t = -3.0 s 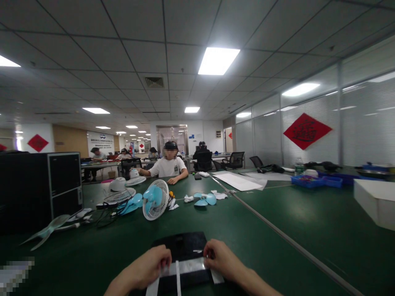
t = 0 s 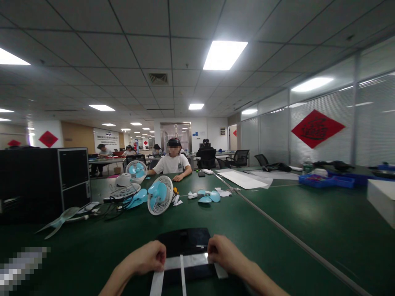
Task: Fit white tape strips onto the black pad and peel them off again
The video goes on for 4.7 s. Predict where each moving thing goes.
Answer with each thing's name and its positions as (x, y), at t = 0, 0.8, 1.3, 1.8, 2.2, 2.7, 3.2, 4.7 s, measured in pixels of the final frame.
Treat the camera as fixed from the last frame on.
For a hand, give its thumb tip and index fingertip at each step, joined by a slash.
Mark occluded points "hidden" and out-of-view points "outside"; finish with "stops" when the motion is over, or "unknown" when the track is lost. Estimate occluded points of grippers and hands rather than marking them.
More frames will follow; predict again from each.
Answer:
black pad: (185, 252) (183, 252) (185, 250) (254, 229) (274, 238) (276, 236) (276, 236) (274, 240)
E-shaped white tape strip: (183, 261) (182, 261) (184, 259) (246, 225) (262, 232) (261, 232) (262, 232) (229, 227)
left hand: (159, 270)/(163, 268) (131, 237)/(128, 241) stops
right hand: (212, 258)/(207, 257) (189, 241)/(183, 233) (191, 233)/(189, 230) (263, 219)/(263, 221) (282, 226)/(282, 229) (287, 239)/(295, 248) (286, 250)/(287, 244) (281, 223)/(284, 226)

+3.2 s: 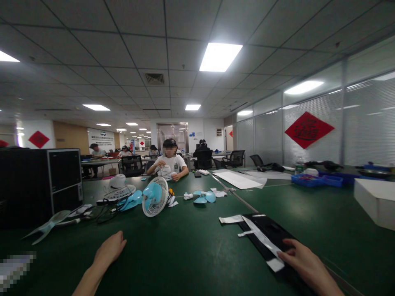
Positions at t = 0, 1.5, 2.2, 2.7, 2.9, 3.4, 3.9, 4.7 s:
black pad: (269, 235) (267, 239) (258, 222) (180, 263) (174, 264) (175, 263) (175, 259) (175, 259)
E-shaped white tape strip: (256, 231) (224, 228) (224, 228) (224, 228) (224, 228) (224, 228) (225, 227) (238, 202)
left hand: (124, 240)/(122, 244) (124, 240)/(122, 244) (123, 240)/(122, 244) (142, 229)/(141, 229) (153, 242)/(153, 230) (157, 264)/(159, 239) (158, 259)/(159, 237) (158, 254)/(158, 232)
right hand: (278, 248)/(280, 243) (273, 222)/(277, 225) (268, 210)/(267, 213) (183, 241)/(182, 239) (175, 245)/(175, 242) (191, 234)/(188, 227) (237, 244)/(236, 238) (247, 215)/(245, 216)

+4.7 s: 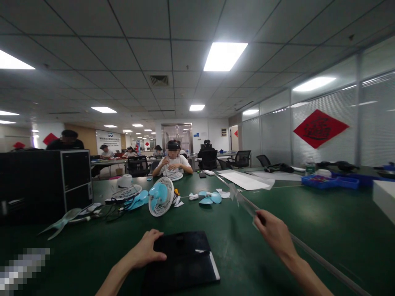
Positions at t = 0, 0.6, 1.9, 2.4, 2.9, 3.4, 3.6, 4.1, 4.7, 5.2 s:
E-shaped white tape strip: (246, 204) (183, 230) (176, 264) stops
left hand: (165, 254)/(164, 232) (157, 219)/(162, 233) (159, 269)/(153, 269) (155, 270)/(151, 270) (159, 267)/(168, 268) (162, 266)/(169, 270) (161, 266)/(169, 270) (161, 268)/(169, 270) (159, 269)/(166, 268) (154, 272)/(159, 270)
right hand: (255, 217)/(253, 218) (215, 237)/(215, 239) (208, 259)/(204, 256) (209, 258)/(204, 256) (207, 260)/(197, 261) (186, 265)/(179, 272) (182, 268)/(176, 273) outside/(174, 290) (177, 283)/(177, 270) (205, 260)/(197, 263)

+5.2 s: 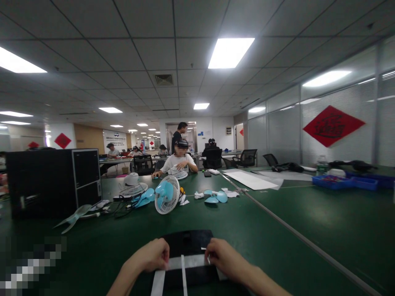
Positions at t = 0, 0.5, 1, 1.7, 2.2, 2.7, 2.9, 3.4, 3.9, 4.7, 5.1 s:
black pad: (186, 252) (186, 252) (186, 252) (185, 254) (186, 256) (250, 235) (273, 236) (289, 242) (294, 242) stops
E-shaped white tape strip: (183, 261) (184, 262) (183, 261) (183, 261) (184, 262) (235, 224) (263, 225) (272, 234) (273, 233) (271, 229) (255, 228)
left hand: (162, 268)/(167, 266) (159, 270)/(156, 263) (157, 270)/(155, 265) (142, 236)/(141, 239) stops
right hand: (213, 259)/(205, 262) (215, 261)/(208, 259) (218, 260)/(208, 260) (195, 243)/(188, 236) (188, 241)/(187, 236) (247, 217)/(246, 218) (278, 221)/(278, 223) (292, 229)/(295, 234) (294, 253)/(300, 259) (290, 233)/(287, 237) (269, 238)/(261, 235)

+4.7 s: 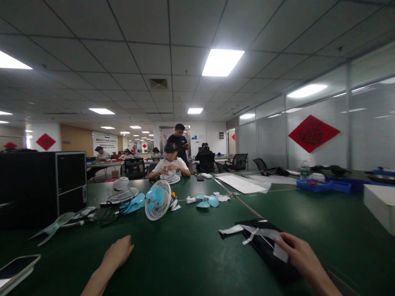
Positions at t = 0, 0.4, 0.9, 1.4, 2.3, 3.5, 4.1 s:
black pad: (272, 247) (272, 247) (272, 247) (275, 244) (186, 265) (178, 267) (178, 264)
E-shaped white tape strip: (257, 232) (243, 231) (234, 250) (234, 250) (234, 250) (232, 246) (243, 232)
left hand: (131, 245)/(129, 249) (131, 245)/(130, 249) (131, 245)/(130, 248) (131, 245)/(131, 248) (132, 244)/(130, 248) (160, 267)/(159, 243) (161, 263)/(159, 240)
right hand: (274, 235)/(272, 239) (256, 241)/(249, 239) (263, 235)/(261, 234) (283, 225)/(283, 229) (186, 240)/(184, 235) (246, 271)/(243, 260) (260, 250)/(257, 250)

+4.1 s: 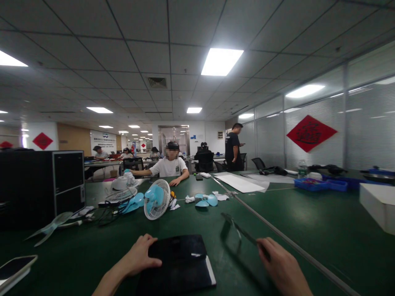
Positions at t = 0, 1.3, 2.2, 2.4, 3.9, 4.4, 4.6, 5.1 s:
E-shaped white tape strip: (242, 231) (177, 264) (175, 270) stops
left hand: (160, 263)/(158, 239) (160, 265)/(155, 268) (157, 275)/(150, 274) (153, 275)/(156, 269) (166, 276)/(174, 276) (163, 275)/(173, 274) (159, 278)/(167, 275) (151, 278)/(151, 274)
right hand: (258, 248)/(255, 248) (208, 259)/(205, 257) (206, 264)/(203, 260) (207, 265)/(203, 261) outside/(176, 295) (180, 276)/(177, 280) (191, 268)/(184, 270) (207, 267)/(203, 264)

